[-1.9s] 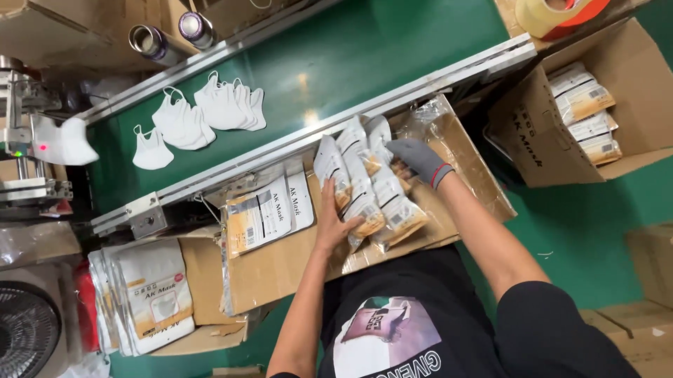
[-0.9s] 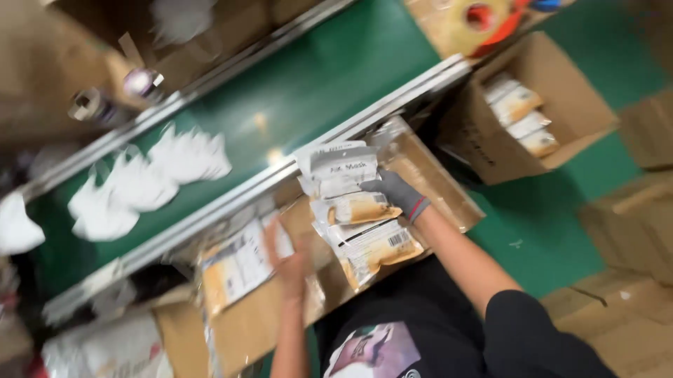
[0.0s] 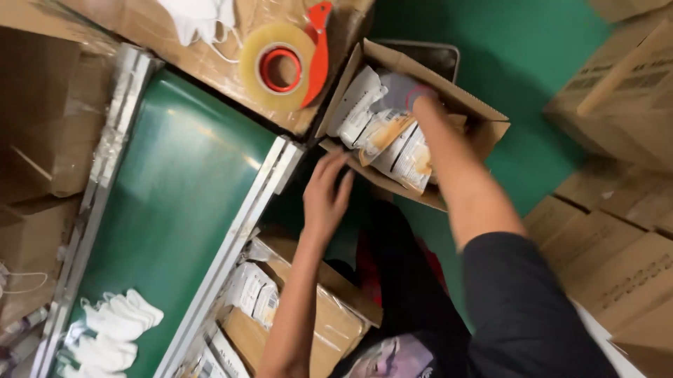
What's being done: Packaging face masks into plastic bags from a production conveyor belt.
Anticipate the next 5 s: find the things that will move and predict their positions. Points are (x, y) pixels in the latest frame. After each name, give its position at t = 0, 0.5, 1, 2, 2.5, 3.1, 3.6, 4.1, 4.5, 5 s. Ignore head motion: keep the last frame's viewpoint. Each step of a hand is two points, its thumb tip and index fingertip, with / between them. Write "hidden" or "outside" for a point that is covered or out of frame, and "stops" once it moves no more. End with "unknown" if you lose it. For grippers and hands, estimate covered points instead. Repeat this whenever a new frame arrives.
bunch of filled mask bags: (381, 124) (384, 106) (394, 99) (396, 90) (393, 89) (395, 119) stops
small AK Mask cardboard carton: (410, 128) (410, 128) (410, 128) (410, 128) (391, 137) (358, 114) stops
printed paper slip: hidden hidden outside (364, 80) hidden hidden hidden hidden hidden hidden
stack of white face masks: (114, 331) (114, 331) (114, 331) (114, 331) (114, 331) (114, 331) (114, 331) (114, 331) (114, 331) (149, 247)
left hand: (350, 174)/(346, 155) (387, 110)/(359, 78) (369, 96)/(352, 84) (371, 106)/(357, 67) (382, 144)/(370, 107) (348, 220)/(339, 209) outside outside (132, 365)/outside (146, 333)/(120, 349)
right hand: (368, 107)/(381, 78) (420, 114)/(392, 80) (392, 120)/(380, 92) (414, 121)/(392, 94) (389, 118)/(380, 94) (499, 225)/(498, 210) (437, 243)/(429, 233) (301, 324)/(303, 311) (109, 258)/(146, 224) (83, 354)/(89, 333)

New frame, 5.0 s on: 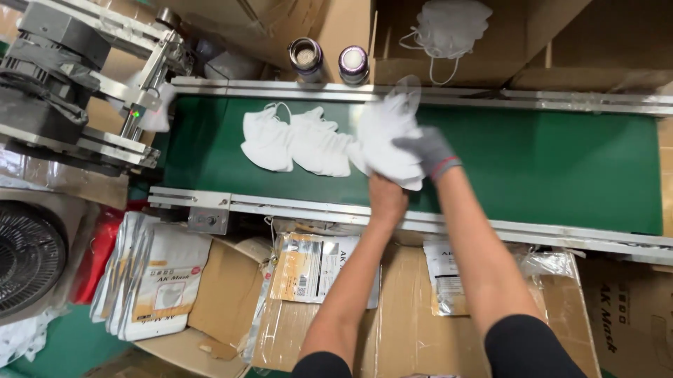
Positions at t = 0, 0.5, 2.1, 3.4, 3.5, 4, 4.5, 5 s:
stack of white face masks: (389, 142) (438, 156) (464, 114) (401, 288) (378, 316) hidden hidden hidden
AK Mask plastic bag: (313, 269) (313, 269) (319, 272) (398, 238) (359, 255) (386, 316) (407, 360) (444, 333)
left hand: (397, 178)/(380, 158) (399, 171)/(375, 148) (339, 261)/(334, 259) (385, 289)/(372, 276) (370, 282)/(359, 262) (386, 323)/(375, 307) (391, 320)/(389, 313) (408, 290)/(403, 282)
right hand: (403, 138)/(404, 134) (438, 159)/(449, 149) (442, 162)/(434, 156) (406, 268)/(405, 257) (398, 277)/(395, 253) (392, 311)/(386, 298) (404, 321)/(409, 315) (475, 307)/(499, 307)

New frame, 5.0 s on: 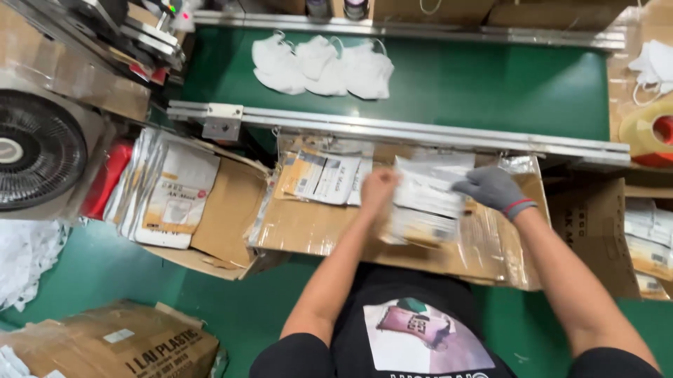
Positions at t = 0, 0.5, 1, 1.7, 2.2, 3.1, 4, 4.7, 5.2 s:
AK Mask plastic bag: (424, 205) (442, 209) stops
stack of white face masks: (324, 67) (324, 67) outside (382, 0) (401, 15) (351, 20) (367, 60) (374, 100) (373, 114)
left hand: (395, 173)/(391, 170) (342, 94)/(341, 94) (366, 68)/(353, 57) (388, 90)/(387, 87) (377, 97)/(351, 78) (356, 86)/(343, 76) (367, 106)/(357, 78) (349, 171)/(348, 172) (336, 174)/(332, 169)
right hand: (451, 187)/(470, 190) (418, 84)/(440, 92) (433, 58)/(437, 51) (391, 65)/(392, 57) (411, 88)/(419, 76) (383, 47)/(386, 34) (372, 100)/(375, 72) (390, 127)/(389, 122) (399, 138)/(396, 134)

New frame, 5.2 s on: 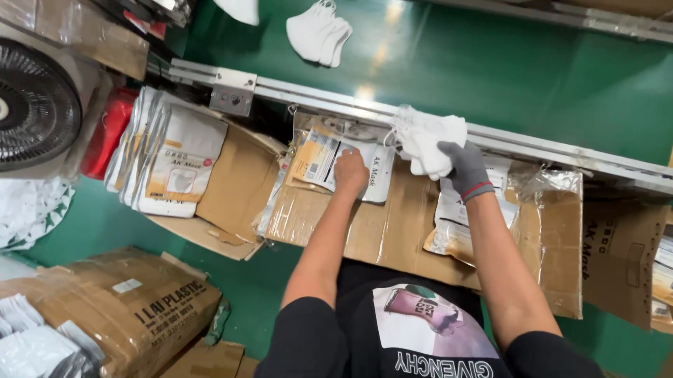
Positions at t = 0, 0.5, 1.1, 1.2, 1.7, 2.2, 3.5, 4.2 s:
stack of white face masks: (429, 142) (379, 165) (399, 186) hidden hidden hidden hidden hidden
AK Mask plastic bag: (339, 165) (357, 156) (392, 132) (398, 127) (400, 175) (418, 194) hidden hidden
stack of empty AK Mask bags: (181, 163) (181, 163) (181, 163) (181, 163) (181, 163) (181, 163) (181, 163) (187, 202)
left hand: (361, 167)/(357, 160) (364, 163)/(360, 158) (393, 141)/(389, 129) (398, 147)/(408, 140) (397, 146)/(393, 136) (421, 147)/(408, 151) (220, 230)/(217, 227) (158, 224)/(150, 219)
right hand: (440, 143)/(436, 135) (396, 166)/(396, 160) (420, 149)/(420, 135) (420, 138)/(413, 125) (416, 169)/(419, 164) (417, 158)/(420, 160) (450, 226)/(452, 215) (194, 213)/(181, 205)

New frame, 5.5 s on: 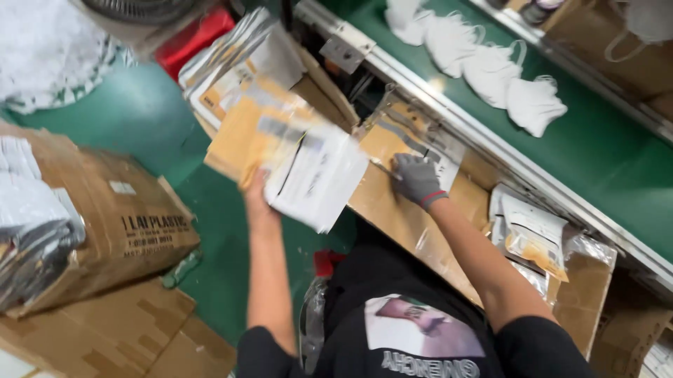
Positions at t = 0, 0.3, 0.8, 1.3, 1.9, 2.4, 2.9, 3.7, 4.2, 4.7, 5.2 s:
stack of empty AK Mask bags: (286, 155) (326, 199) (417, 164) (394, 159) (430, 148) (428, 142) stops
stack of white face masks: (505, 86) (505, 86) (505, 86) (505, 86) (505, 86) (606, 116) (596, 108) (531, 69) (490, 75) (530, 85) (532, 122)
AK Mask plastic bag: hidden hidden hidden (400, 154) (441, 139) (446, 140) (446, 140) (446, 140) (446, 140) (446, 140) (411, 152)
left hand: (262, 170)/(261, 156) (301, 181)/(313, 172) (389, 151)/(400, 154) (378, 183)/(386, 160) (416, 157)/(434, 114) (515, 108)/(502, 105) (528, 101)/(526, 76) (483, 96)/(478, 85) (476, 86)/(471, 74) (503, 105)/(508, 78) (424, 166)/(421, 162)
right hand: (393, 173)/(396, 161) (439, 148)/(442, 142) (425, 175)/(426, 168) (400, 192)/(401, 169) (547, 172)/(553, 169) (577, 132)/(578, 132) (567, 127)/(572, 120) (532, 73)/(527, 69) (500, 100)/(508, 75) (502, 106)/(518, 89) (517, 139)/(516, 134)

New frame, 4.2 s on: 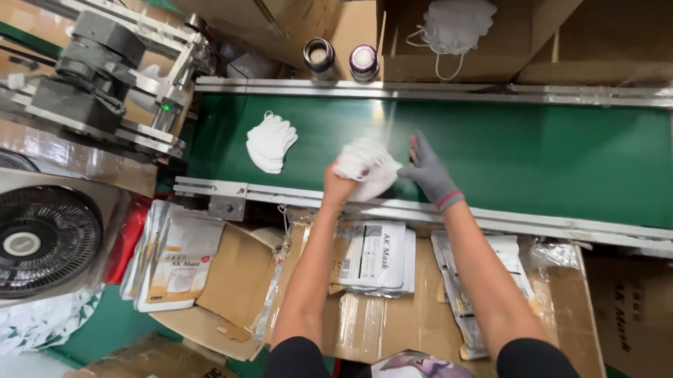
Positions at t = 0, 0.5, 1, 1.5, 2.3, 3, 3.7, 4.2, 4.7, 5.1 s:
stack of white face masks: (368, 168) (396, 187) (419, 225) (409, 253) (442, 262) (375, 253) (385, 295) hidden hidden hidden
AK Mask plastic bag: (363, 255) (363, 255) (348, 261) (352, 247) (354, 250) (353, 247) (378, 238) (406, 307) (392, 337) (354, 274)
left hand: (368, 171)/(359, 157) (397, 192)/(386, 161) (375, 254)/(372, 248) (384, 228)/(381, 224) (372, 240)/(370, 231) (368, 250)/(368, 246) (383, 245)/(379, 232) (398, 313)/(390, 300) (386, 273)/(384, 268) (330, 226)/(331, 235)
right hand: (396, 179)/(392, 144) (400, 187)/(406, 159) (433, 215)/(435, 198) (426, 241)/(427, 227) (450, 249)/(457, 235) (395, 241)/(387, 231) (407, 239)/(405, 224) (422, 261)/(419, 251) (404, 296)/(412, 292) (410, 331)/(413, 329)

